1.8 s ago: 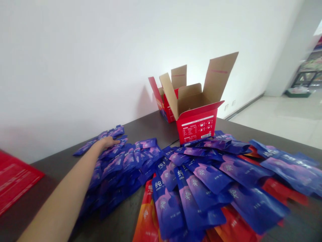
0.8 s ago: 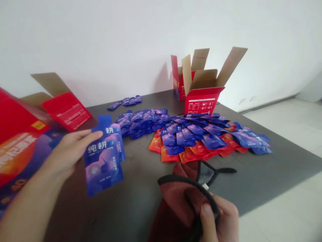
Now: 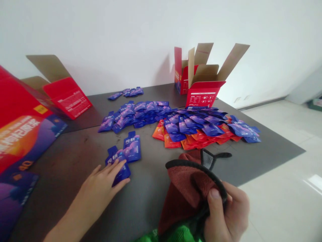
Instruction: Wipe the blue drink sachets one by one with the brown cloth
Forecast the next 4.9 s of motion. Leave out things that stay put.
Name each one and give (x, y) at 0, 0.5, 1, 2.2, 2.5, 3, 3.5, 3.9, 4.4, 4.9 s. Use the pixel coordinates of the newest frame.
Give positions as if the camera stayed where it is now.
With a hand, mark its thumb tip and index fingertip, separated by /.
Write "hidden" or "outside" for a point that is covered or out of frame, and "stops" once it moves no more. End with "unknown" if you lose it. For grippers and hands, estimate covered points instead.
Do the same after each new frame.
brown cloth: (187, 188) (154, 186) (146, 164) (169, 190) (177, 188) (164, 173) (155, 171) (156, 172) (146, 165) (150, 166)
blue drink sachet: (118, 167) (116, 166) (117, 175) (94, 143) stops
blue drink sachet: (132, 148) (132, 148) (132, 148) (132, 148) (132, 133) (128, 157) (123, 168) (125, 160) (120, 166) (120, 165)
left hand: (129, 181)/(126, 162) (97, 202)/(112, 192) (93, 210)/(111, 190) (95, 153)/(96, 142) (136, 141)/(133, 134) (118, 183)/(129, 177) (112, 190)/(129, 179) (111, 194)/(128, 180) (110, 191)/(128, 179) (109, 196)/(128, 179)
right hand: (211, 192)/(214, 185) (104, 192)/(104, 183) (106, 157)/(105, 156) (143, 206)/(130, 202) (170, 190)/(153, 186) (123, 171)/(116, 168) (119, 160)/(112, 157) (119, 174)/(111, 169) (117, 149)/(110, 146) (118, 163)/(111, 162)

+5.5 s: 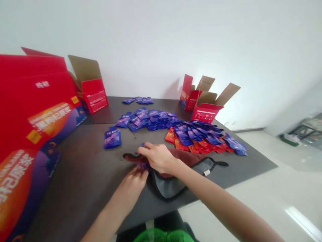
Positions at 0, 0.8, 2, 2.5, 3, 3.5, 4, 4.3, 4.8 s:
brown cloth: (172, 169) (161, 141) (200, 166) (233, 141) (226, 72) (122, 72) (94, 87) (94, 110) (103, 113)
blue drink sachet: (144, 160) (143, 153) (143, 140) (142, 141) (142, 141) (142, 141) (142, 141) (142, 141) (139, 141)
left hand: (137, 177)/(147, 173) (140, 170)/(147, 165) (142, 138)/(129, 130) (127, 153)/(122, 148) (140, 172)/(137, 163) (139, 123)/(129, 112) (78, 78)/(73, 76) (94, 110)/(88, 107) (109, 119)/(101, 107)
right hand: (145, 155)/(138, 153) (159, 124)/(152, 121) (208, 166)/(205, 161) (252, 130)/(247, 126) (255, 42)/(251, 39) (150, 48)/(145, 39) (132, 101)/(128, 98) (134, 123)/(130, 118) (133, 146)/(131, 135)

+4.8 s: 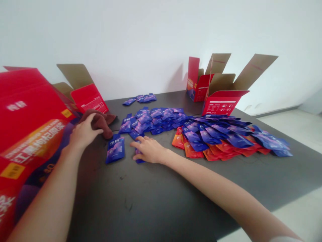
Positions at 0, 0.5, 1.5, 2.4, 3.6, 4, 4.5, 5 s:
brown cloth: (99, 122) (92, 124) stops
blue drink sachet: (115, 149) (115, 149) (111, 151) (127, 184) (124, 182) stops
blue drink sachet: (140, 151) (140, 154) (133, 179) (108, 186) (107, 176) stops
blue drink sachet: (137, 131) (137, 131) (137, 131) (137, 131) (133, 128) (132, 129) (145, 166) (141, 177)
left hand: (105, 128)/(95, 116) (111, 132)/(113, 124) (148, 190)/(139, 170) (119, 191)/(115, 174) (127, 179)/(124, 160) (128, 179)/(125, 160) (128, 178)/(125, 160) (134, 175)/(126, 158)
right hand: (133, 159)/(130, 146) (140, 173)/(137, 161) (116, 165)/(105, 156) (136, 205)/(133, 202) (137, 136)/(133, 133) (133, 138)/(133, 135) (147, 176)/(143, 171) (142, 203)/(141, 200)

